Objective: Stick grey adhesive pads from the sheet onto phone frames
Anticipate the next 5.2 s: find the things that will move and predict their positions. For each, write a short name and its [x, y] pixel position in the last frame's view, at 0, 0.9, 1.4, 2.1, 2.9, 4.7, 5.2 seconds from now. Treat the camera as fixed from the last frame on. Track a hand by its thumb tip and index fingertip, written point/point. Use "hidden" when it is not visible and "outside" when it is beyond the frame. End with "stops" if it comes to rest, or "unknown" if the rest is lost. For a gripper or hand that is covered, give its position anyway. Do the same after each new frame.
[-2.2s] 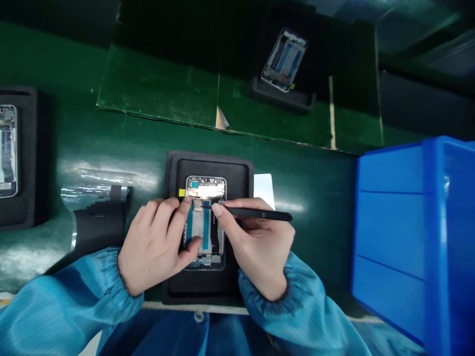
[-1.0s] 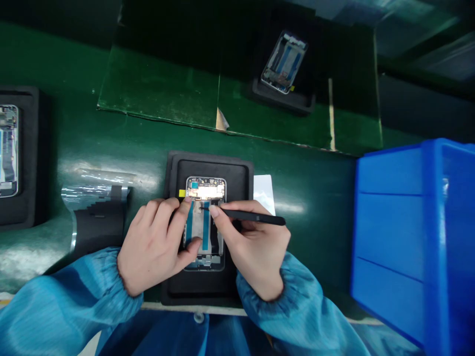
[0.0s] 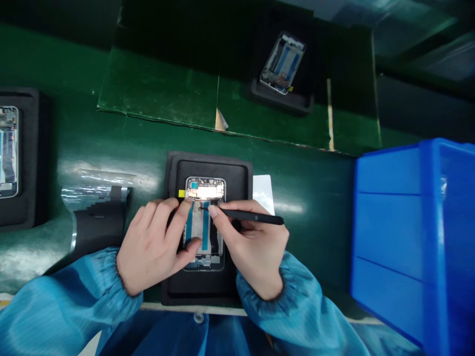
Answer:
black tweezers: [243, 215] [242, 215] [241, 215] [261, 215] [258, 213] [355, 252] [323, 243]
black tray with phone frame: [206, 228] [206, 228] [206, 228] [206, 228] [206, 228] hidden outside
left hand: [194, 234]/[189, 200] [193, 234]/[192, 205] [193, 235]/[196, 204] [192, 234]/[200, 205] [192, 235]/[195, 204] unknown
right hand: [214, 208]/[220, 208] [213, 208]/[221, 207] [213, 208]/[219, 207] [227, 206]/[237, 205] [229, 208]/[235, 205] [337, 244]/[327, 228] [295, 240]/[297, 231]

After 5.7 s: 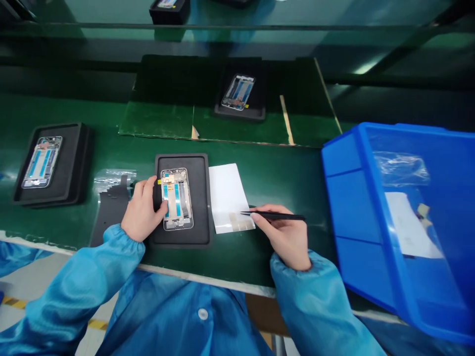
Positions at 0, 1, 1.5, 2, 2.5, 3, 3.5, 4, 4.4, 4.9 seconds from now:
black tweezers: [273, 216] [263, 218] [266, 216] [264, 216] [261, 218] [280, 218] [236, 220] [206, 213] [208, 204] [194, 179]
small grey adhesive pad: hidden hidden hidden hidden hidden [245, 221] [196, 225] [172, 221] [175, 211] [169, 186]
left hand: [162, 200]/[156, 177] [230, 228]/[231, 200] [233, 228]/[230, 197] [232, 230]/[230, 199] [230, 227]/[230, 200] [229, 228]/[231, 200] [193, 223]/[193, 227] [170, 218]/[171, 223] [160, 203]/[162, 202] [163, 201]/[162, 185]
right hand: [251, 212]/[256, 209] [244, 217]/[247, 213] [247, 214]/[249, 210] [245, 216]/[248, 214] [243, 218]/[247, 213] [255, 217]/[264, 213] [210, 220]/[221, 218] [185, 216]/[196, 212] [186, 204]/[195, 203] [177, 181]/[184, 181]

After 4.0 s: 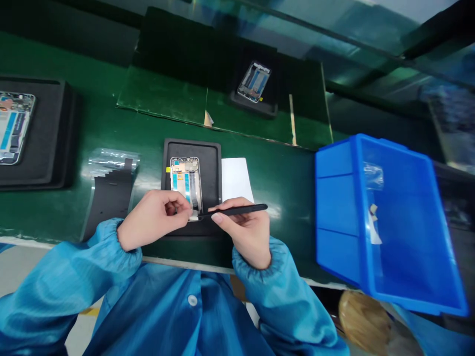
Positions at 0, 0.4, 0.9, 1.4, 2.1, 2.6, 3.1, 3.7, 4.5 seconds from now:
black tweezers: [235, 211] [233, 200] [212, 172] [213, 172] [214, 172] [213, 172] [213, 173] [212, 174] [219, 172]
small grey adhesive pad: [194, 217] [193, 205] [182, 176] [182, 176] [183, 175] [183, 175] [183, 175] [183, 177] hidden
left hand: [190, 214]/[189, 218] [177, 196]/[176, 195] [173, 192]/[172, 174] [173, 192]/[173, 174] [173, 192]/[173, 174] [173, 192]/[173, 174] [174, 192]/[176, 174] [175, 194]/[181, 176] [176, 193]/[184, 177]
right hand: [212, 213]/[220, 208] [208, 199]/[215, 197] [193, 172]/[199, 172] [193, 173]/[199, 173] [193, 174]/[198, 173] [193, 173]/[198, 173] [193, 173]/[198, 173] [193, 173]/[198, 173] [199, 171]/[204, 169]

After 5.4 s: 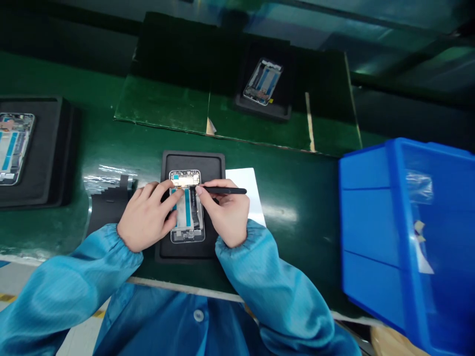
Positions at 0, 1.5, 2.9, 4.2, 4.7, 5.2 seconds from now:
black tweezers: [219, 190] [244, 220] [299, 168] [295, 101] [350, 102] [345, 120]
black tray with phone frame: [191, 206] [191, 213] outside stops
black tray with phone frame: [265, 81] [265, 81] [265, 81] [271, 81] [284, 79] [245, 197]
black tray with phone frame: hidden hidden [191, 12] [194, 232] [125, 240] [125, 240]
left hand: [174, 209]/[182, 191] [163, 231]/[162, 209] [137, 187]/[147, 171] [189, 149]/[190, 154] [208, 162]/[219, 160] [133, 69]/[157, 111]
right hand: [199, 188]/[204, 186] [224, 220]/[229, 215] [273, 161]/[278, 160] [281, 105]/[293, 110] [324, 94]/[313, 103] [292, 128]/[292, 125]

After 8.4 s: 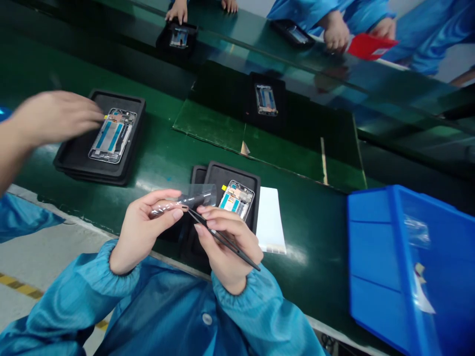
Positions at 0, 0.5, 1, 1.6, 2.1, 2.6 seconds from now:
black tweezers: [224, 239] [226, 239] [228, 238] [306, 215] [281, 199] [277, 194]
clear sheet with black film pieces: [182, 203] [184, 202] [185, 201] [154, 198] [179, 179] [166, 184]
left hand: [182, 211]/[177, 192] [184, 211]/[180, 193] [184, 211]/[179, 192] [162, 179]/[154, 154] [189, 171]/[175, 168] [223, 209]/[213, 219]
right hand: [199, 226]/[207, 226] [201, 225]/[210, 227] [203, 225]/[212, 227] [278, 205]/[284, 207] [260, 195]/[264, 196] [256, 193]/[265, 193]

